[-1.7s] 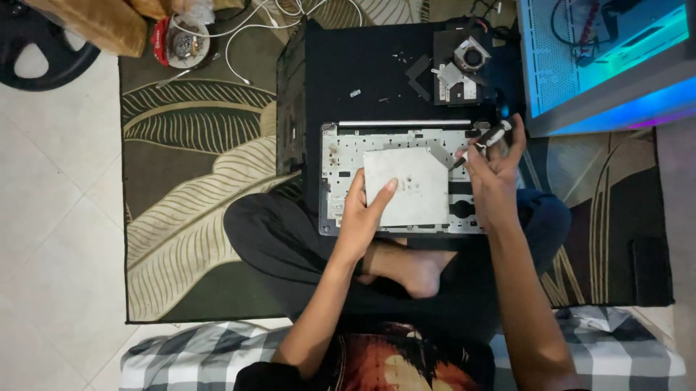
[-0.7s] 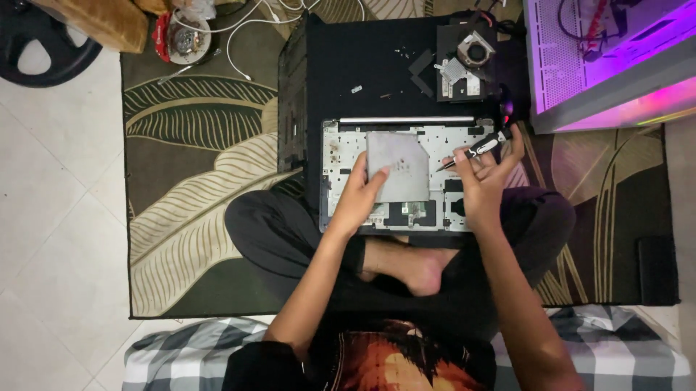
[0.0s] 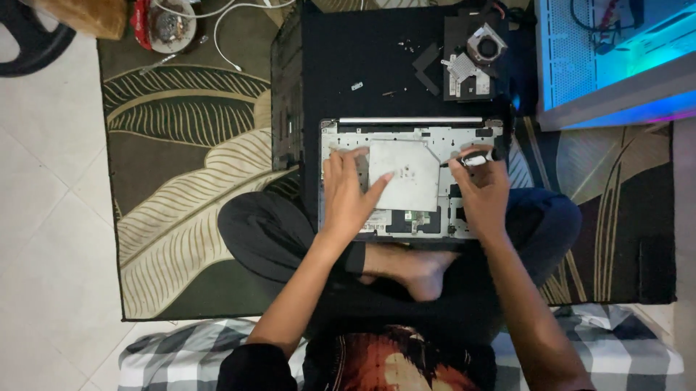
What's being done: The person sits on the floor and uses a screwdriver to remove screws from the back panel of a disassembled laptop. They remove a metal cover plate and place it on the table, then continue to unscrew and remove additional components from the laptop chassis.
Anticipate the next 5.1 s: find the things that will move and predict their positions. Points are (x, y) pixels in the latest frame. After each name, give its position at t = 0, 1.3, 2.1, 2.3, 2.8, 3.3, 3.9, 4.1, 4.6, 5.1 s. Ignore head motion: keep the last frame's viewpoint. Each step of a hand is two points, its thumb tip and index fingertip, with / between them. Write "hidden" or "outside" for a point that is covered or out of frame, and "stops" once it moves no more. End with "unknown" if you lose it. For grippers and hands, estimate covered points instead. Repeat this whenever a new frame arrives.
black and white screwdriver: (471, 160) (461, 105) (435, 103) (459, 103) (453, 108) (433, 167) (436, 176) (436, 174) (431, 169) (431, 171)
left hand: (389, 176)/(366, 149) (404, 175)/(377, 133) (401, 173)/(374, 132) (400, 173)/(375, 132) (399, 174)/(375, 136) (389, 177)/(388, 167) (390, 180)/(384, 173) (389, 181)/(385, 175) (388, 179)/(384, 176) (392, 184)/(385, 170)
right hand: (454, 162)/(464, 156) (449, 102)/(447, 89) (423, 102)/(421, 91) (444, 98)/(447, 88) (438, 106)/(442, 94) (430, 168)/(422, 164) (431, 177)/(432, 174) (431, 175)/(431, 172) (427, 170)/(425, 167) (422, 173)/(427, 166)

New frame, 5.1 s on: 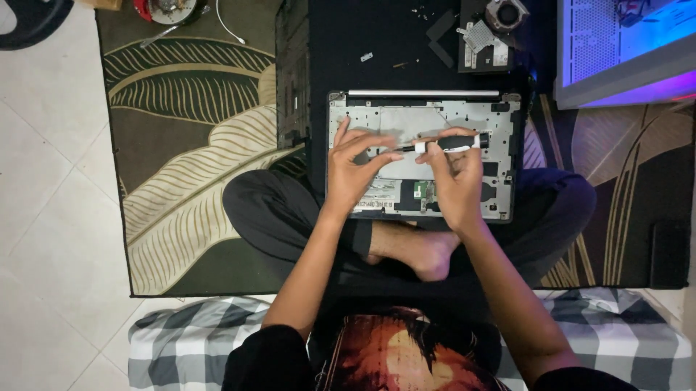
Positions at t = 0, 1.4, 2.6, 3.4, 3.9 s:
black and white screwdriver: (446, 143) (502, 106) (509, 105) (478, 126) (464, 134)
flat silver optical drive: (413, 142) (440, 149) stops
left hand: (404, 158)/(396, 142) (447, 171)/(423, 117) (448, 169)/(426, 118) (430, 151)/(428, 146) (426, 150)/(427, 147)
right hand: (436, 146)/(441, 138) (484, 112)/(537, 85) (491, 112)/(554, 86) (465, 132)/(525, 100) (445, 142)/(499, 107)

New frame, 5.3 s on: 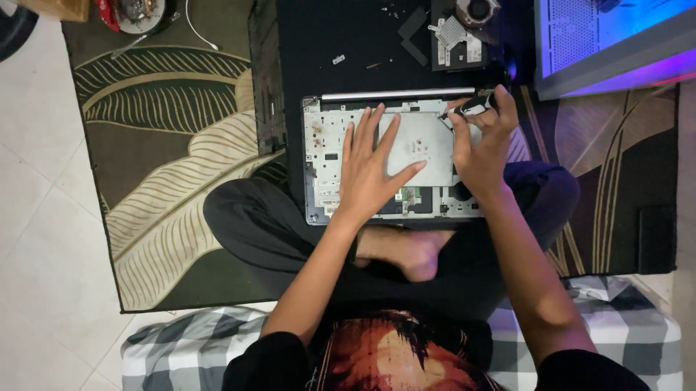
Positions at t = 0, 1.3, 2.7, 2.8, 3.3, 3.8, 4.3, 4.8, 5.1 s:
black and white screwdriver: (473, 105) (462, 102) (453, 102) (453, 100) (452, 102) (445, 104) (450, 90) (341, 52) (341, 56)
flat silver optical drive: (415, 149) (414, 150) (416, 149) (417, 149) (415, 150) (414, 149) (414, 150) (406, 152) (403, 156)
left hand: (426, 165)/(399, 119) (425, 166)/(398, 119) (426, 163)/(398, 116) (426, 164)/(398, 117) (427, 164)/(399, 116) (425, 164)/(397, 118) (421, 164)/(378, 114) (408, 157)/(371, 122) (404, 156)/(384, 123)
right hand: (457, 118)/(505, 88) (436, 116)/(479, 80) (437, 114)/(470, 79) (439, 116)/(464, 81) (435, 115)/(464, 81) (437, 114)/(453, 83) (440, 106)/(472, 61) (337, 64)/(334, 45) (339, 65)/(343, 52)

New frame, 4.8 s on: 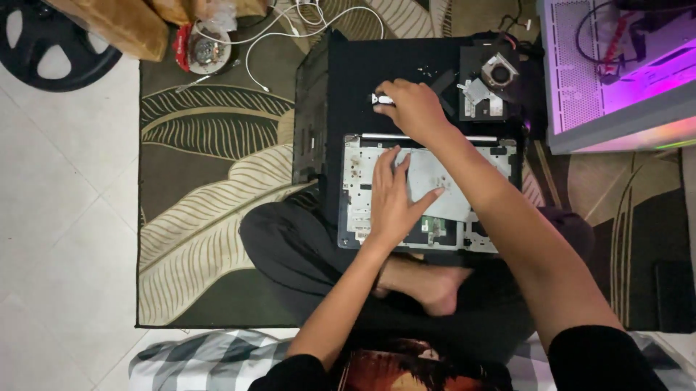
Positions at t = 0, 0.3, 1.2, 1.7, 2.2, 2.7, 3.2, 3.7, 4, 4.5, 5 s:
black and white screwdriver: (384, 100) (382, 103) (506, 190) (475, 188) (589, 219) (511, 203) (505, 208) (501, 210) (508, 215) (574, 149) hidden
flat silver optical drive: (439, 185) (436, 188) (434, 189) (437, 195) (467, 197) (473, 188) (473, 189) (474, 192) stops
small silver metal bracket: hidden hidden hidden hidden (537, 193) (480, 187) (478, 187) (478, 190) (478, 190) hidden hidden
left hand: (441, 189)/(409, 158) (437, 188)/(420, 159) (440, 198)/(403, 165) (433, 184)/(406, 160) (450, 197)/(449, 180) (462, 193)/(462, 182) (474, 199)/(478, 178) (474, 199)/(480, 184) stops
right hand: (380, 109)/(379, 94) (380, 110)/(385, 100) (492, 181)/(495, 169) (465, 189)/(469, 179) (533, 191)/(540, 182) (481, 185)/(493, 180) (480, 192)/(487, 182) (479, 195)/(485, 186) (483, 197)/(492, 181) (559, 140)/(560, 137) (519, 149)/(516, 116)

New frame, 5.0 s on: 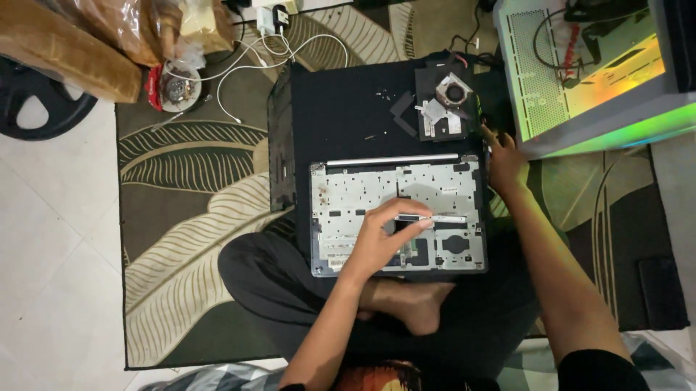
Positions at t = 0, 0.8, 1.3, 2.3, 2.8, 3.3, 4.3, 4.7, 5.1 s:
black and white screwdriver: hidden hidden hidden hidden hidden (492, 151) (459, 128) (415, 116) (400, 122)
flat silver optical drive: (431, 218) (427, 219) (429, 219) (428, 219) (428, 218) (427, 212) (393, 199) stops
left hand: (428, 225)/(432, 213) (426, 226)/(429, 214) (426, 224)/(430, 213) (426, 224)/(431, 213) (425, 222)/(430, 213) (424, 217)/(428, 207) (389, 204)/(393, 194) stops
right hand: (487, 159)/(481, 127) (494, 157)/(480, 129) (492, 159)/(481, 127) (492, 156)/(481, 128) (492, 157)/(481, 125) (489, 151)/(494, 130) (439, 127)/(442, 128) (397, 111)/(399, 114) (386, 125)/(391, 128)

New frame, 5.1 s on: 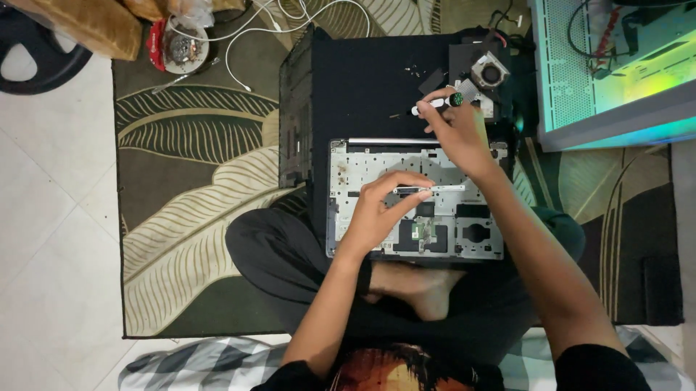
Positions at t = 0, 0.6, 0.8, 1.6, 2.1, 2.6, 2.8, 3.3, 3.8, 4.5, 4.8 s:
black and white screwdriver: (437, 104) (446, 100) (446, 100) (452, 115) (451, 123) (456, 122) stops
flat silver optical drive: (428, 189) (429, 186) (429, 184) (425, 177) stops
left hand: (427, 195)/(434, 183) (429, 193)/(432, 178) (428, 192)/(432, 176) (377, 148)/(398, 149) (401, 145)/(410, 129) (397, 130)/(399, 123) (400, 124)/(397, 108) (412, 134)/(408, 130) (409, 135)/(409, 132) (403, 133)/(408, 128) (409, 136)/(411, 131)
right hand: (423, 107)/(425, 109) (442, 90)/(434, 102) (441, 89)/(434, 103) (466, 98)/(440, 114) (465, 108)/(439, 118) (473, 106)/(445, 119) stops

